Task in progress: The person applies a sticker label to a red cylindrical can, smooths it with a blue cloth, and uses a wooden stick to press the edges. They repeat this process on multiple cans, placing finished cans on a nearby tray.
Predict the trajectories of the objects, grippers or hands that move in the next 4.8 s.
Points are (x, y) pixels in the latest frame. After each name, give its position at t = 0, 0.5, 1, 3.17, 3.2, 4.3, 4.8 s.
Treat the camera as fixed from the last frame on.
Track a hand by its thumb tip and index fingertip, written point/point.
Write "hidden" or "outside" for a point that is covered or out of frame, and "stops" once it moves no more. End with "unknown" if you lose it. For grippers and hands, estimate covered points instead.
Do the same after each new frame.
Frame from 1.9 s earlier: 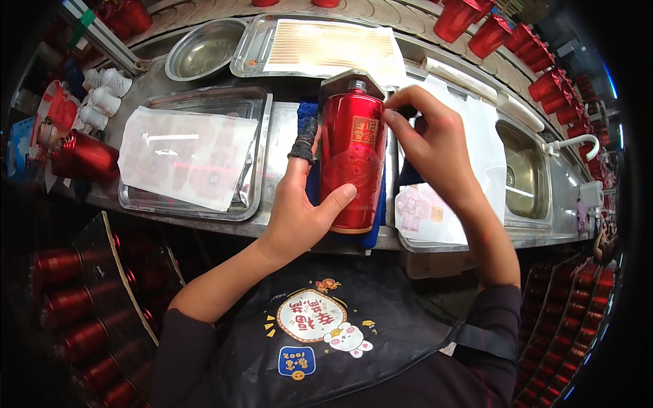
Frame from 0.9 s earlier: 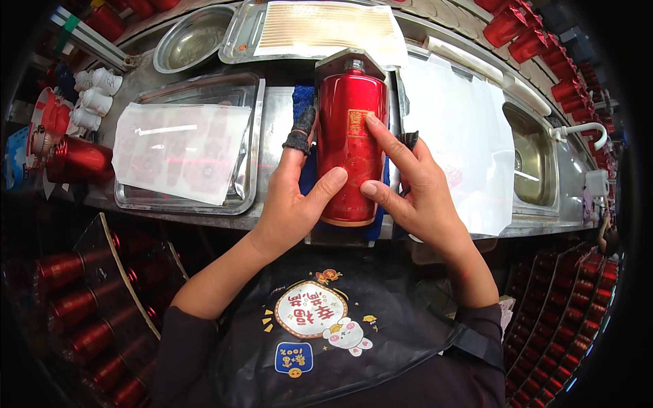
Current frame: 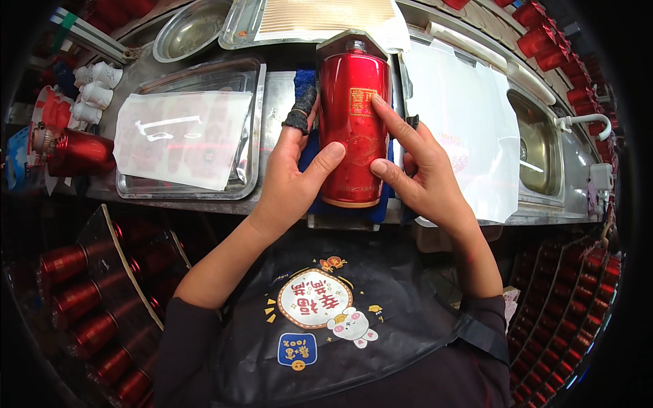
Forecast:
blue plastic scraper: hidden hidden hidden (375, 189) (384, 160) (403, 157) (401, 171)
right hand: (371, 168)/(377, 101) (370, 170)/(377, 101) (374, 167)/(379, 100) (393, 194)/(387, 186) (397, 175)/(395, 162) (402, 143)/(410, 138) (386, 170)/(400, 157)

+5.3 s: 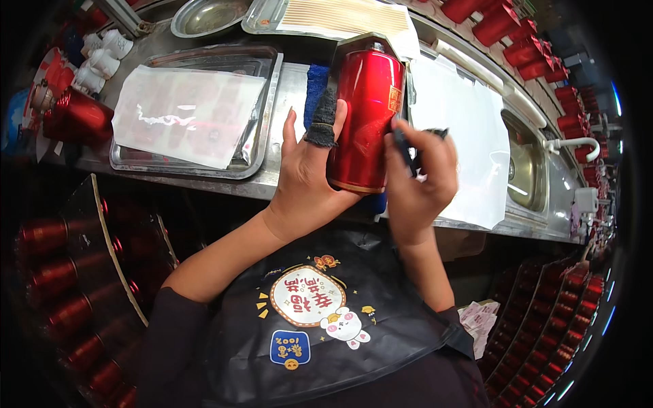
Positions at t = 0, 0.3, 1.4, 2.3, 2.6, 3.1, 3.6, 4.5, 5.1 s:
red bottle with small square gold label: (365, 119) (373, 120) (361, 124) (347, 126) (347, 123) (356, 119) (371, 112) (387, 114) (70, 321)
blue plastic scraper: (404, 149) (380, 175) (406, 74) (385, 162) (406, 126) (397, 159) (425, 120) hidden hidden
left hand: (367, 182)/(347, 104) (371, 185)/(345, 104) (359, 194)/(338, 114) (340, 202)/(342, 133) (346, 201)/(346, 123) (351, 203)/(352, 157) (363, 93)/(350, 87) (360, 32)/(346, 39) (42, 342)/(45, 343)
right hand: (389, 150)/(399, 130) (378, 191)/(378, 170) (395, 101)/(405, 94) (389, 171)/(396, 166) (395, 143)/(409, 133) (400, 153)/(411, 159) (423, 114)/(430, 116) (369, 205)/(398, 132) (207, 214)/(134, 183)

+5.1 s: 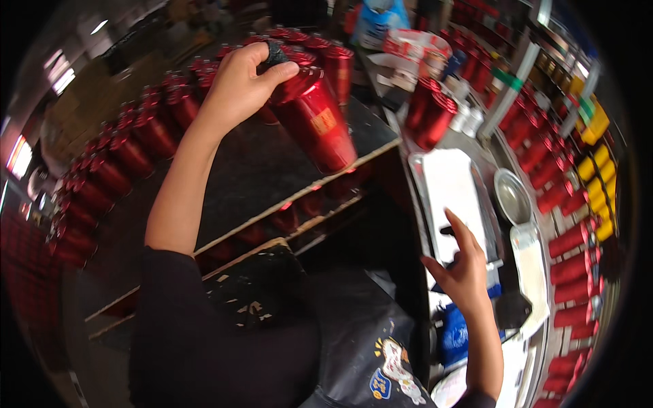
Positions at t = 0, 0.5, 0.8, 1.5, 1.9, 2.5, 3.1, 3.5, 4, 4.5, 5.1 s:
red bottle with small square gold label: (311, 119) (229, 113) (228, 110) (267, 94) hidden hidden hidden hidden hidden hidden hidden
glossy red bottle: (435, 121) (435, 121) (435, 121) (435, 121) (430, 119) (454, 115) (485, 318) (477, 336) (485, 331) stops
glossy red bottle: hidden hidden hidden hidden (581, 220) (581, 220) (581, 220) (581, 220) (581, 220) (581, 220) (573, 254)
blue plastic scraper: hidden (465, 319) (457, 325) (446, 333) (458, 347) hidden hidden hidden hidden (505, 372) (553, 317)
left hand: (292, 69)/(283, 71) (221, 82)/(209, 83) (223, 80)/(212, 80) (266, 58)/(251, 53) (448, 116)/(428, 84) (466, 117)/(455, 87) (523, 289)/(515, 301) (503, 339)/(494, 318) (500, 326)/(496, 313) (556, 244)/(548, 242) (584, 250)/(578, 241)
right hand: (430, 261)/(450, 212) (459, 287)/(473, 262) (453, 297)/(466, 274) (446, 316)/(458, 294) (448, 347)/(465, 328) (453, 352)/(469, 338) (440, 343)/(493, 337) (431, 357)/(482, 351) (443, 355)/(490, 344) (524, 359)/(538, 346) (569, 291)/(583, 303)

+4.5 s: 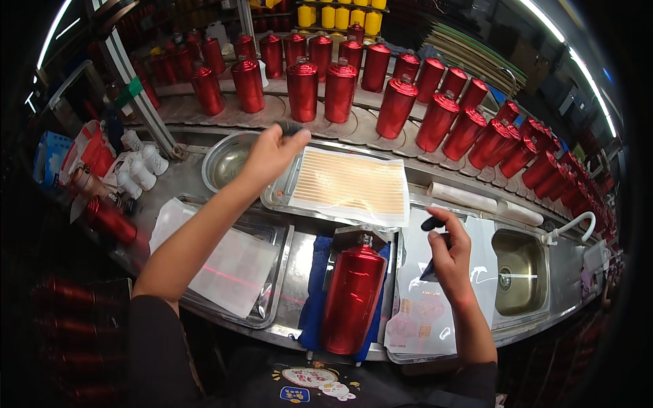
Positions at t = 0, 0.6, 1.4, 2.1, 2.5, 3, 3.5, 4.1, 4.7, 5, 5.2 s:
glossy red bottle: (302, 92) (343, 101) (319, 97) (152, 175) (147, 182) stops
glossy red bottle: (340, 93) (340, 93) (413, 114) (238, 115) (176, 154) (176, 162) stops
blue plastic scraper: (430, 268) (407, 146) (430, 127) (300, 111) (193, 158) (273, 203) (435, 285) (436, 322) (391, 336) (426, 366) (441, 378)
translucent white cover sheet: (219, 260) (219, 260) (219, 260) (219, 260) (219, 260) (219, 260) (222, 263) (205, 250) (143, 190) (216, 222) (315, 257)
left hand: (306, 133)/(300, 141) (357, 72)/(343, 74) (312, 54)/(312, 58) (146, 136)/(141, 148) (152, 159)/(141, 156) (249, 307)/(249, 294) (250, 310)/(247, 290) (212, 270)/(212, 264) (108, 141)/(109, 130) (271, 182)/(276, 163) (411, 288)/(401, 267)
right hand: (430, 233)/(426, 207) (389, 115)/(418, 94) (415, 101)/(439, 98) (246, 81)/(264, 59) (164, 147)/(186, 114) (169, 160)/(185, 122) (392, 236)/(403, 180) (421, 276)/(430, 243) (372, 298)/(384, 247) (279, 319)/(310, 236) (334, 301)/(361, 251)

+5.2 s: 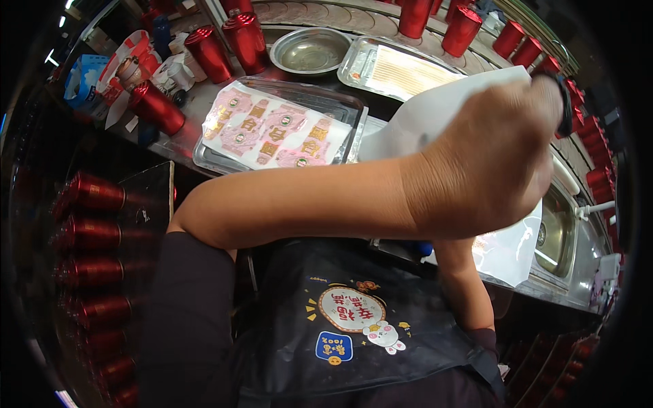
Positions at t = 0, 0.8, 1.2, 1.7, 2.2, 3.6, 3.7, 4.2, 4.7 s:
blue plastic scraper: (482, 322) (482, 366) (485, 331) hidden hidden hidden hidden hidden hidden
translucent white cover sheet: (434, 114) (506, 328) (483, 323) hidden hidden hidden hidden hidden hidden
gold-lettered decal with green seal: (314, 143) (314, 143) (314, 143) (310, 140) (412, 204) (440, 182) stops
left hand: (535, 157)/(529, 130) (290, 123)/(299, 103) (297, 120)/(296, 102) (309, 116)/(315, 102) (369, 186)/(401, 143) (417, 222)/(407, 163) (417, 220)/(407, 163) (426, 201)/(411, 156) (431, 195)/(414, 160)
right hand: (427, 186)/(457, 140) (496, 349)/(494, 349) (499, 318)/(497, 320) (543, 326)/(550, 323) (421, 246)/(451, 198) (427, 231)/(457, 173) (425, 230)/(453, 173) (433, 216)/(460, 158) (431, 207)/(454, 150)

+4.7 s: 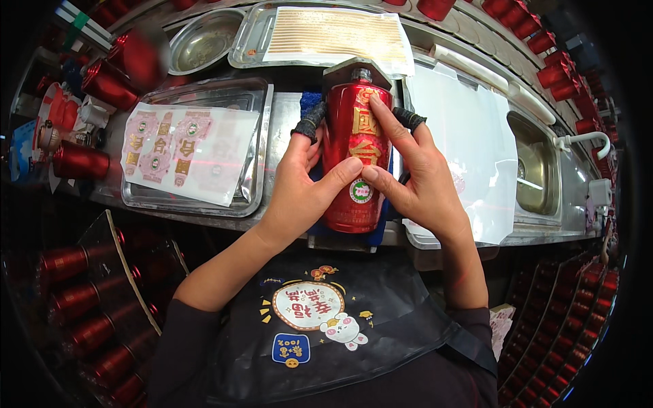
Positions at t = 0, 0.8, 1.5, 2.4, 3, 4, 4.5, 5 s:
blue plastic scraper: hidden hidden (394, 162) (397, 165) hidden (396, 238) (426, 168) (402, 57)
left hand: (359, 161)/(333, 125) (351, 156)/(327, 133) (356, 156)/(330, 137) (362, 98)/(340, 94) (338, 159)/(320, 122) (338, 187)/(318, 137) (352, 213)/(317, 135) (353, 220)/(322, 147)
right hand: (364, 175)/(377, 102) (377, 155)/(393, 95) (370, 96)/(374, 89) (374, 101)/(374, 88) (379, 171)/(382, 135) (374, 190)/(386, 143) (428, 171)/(436, 131) (394, 54)/(400, 33)

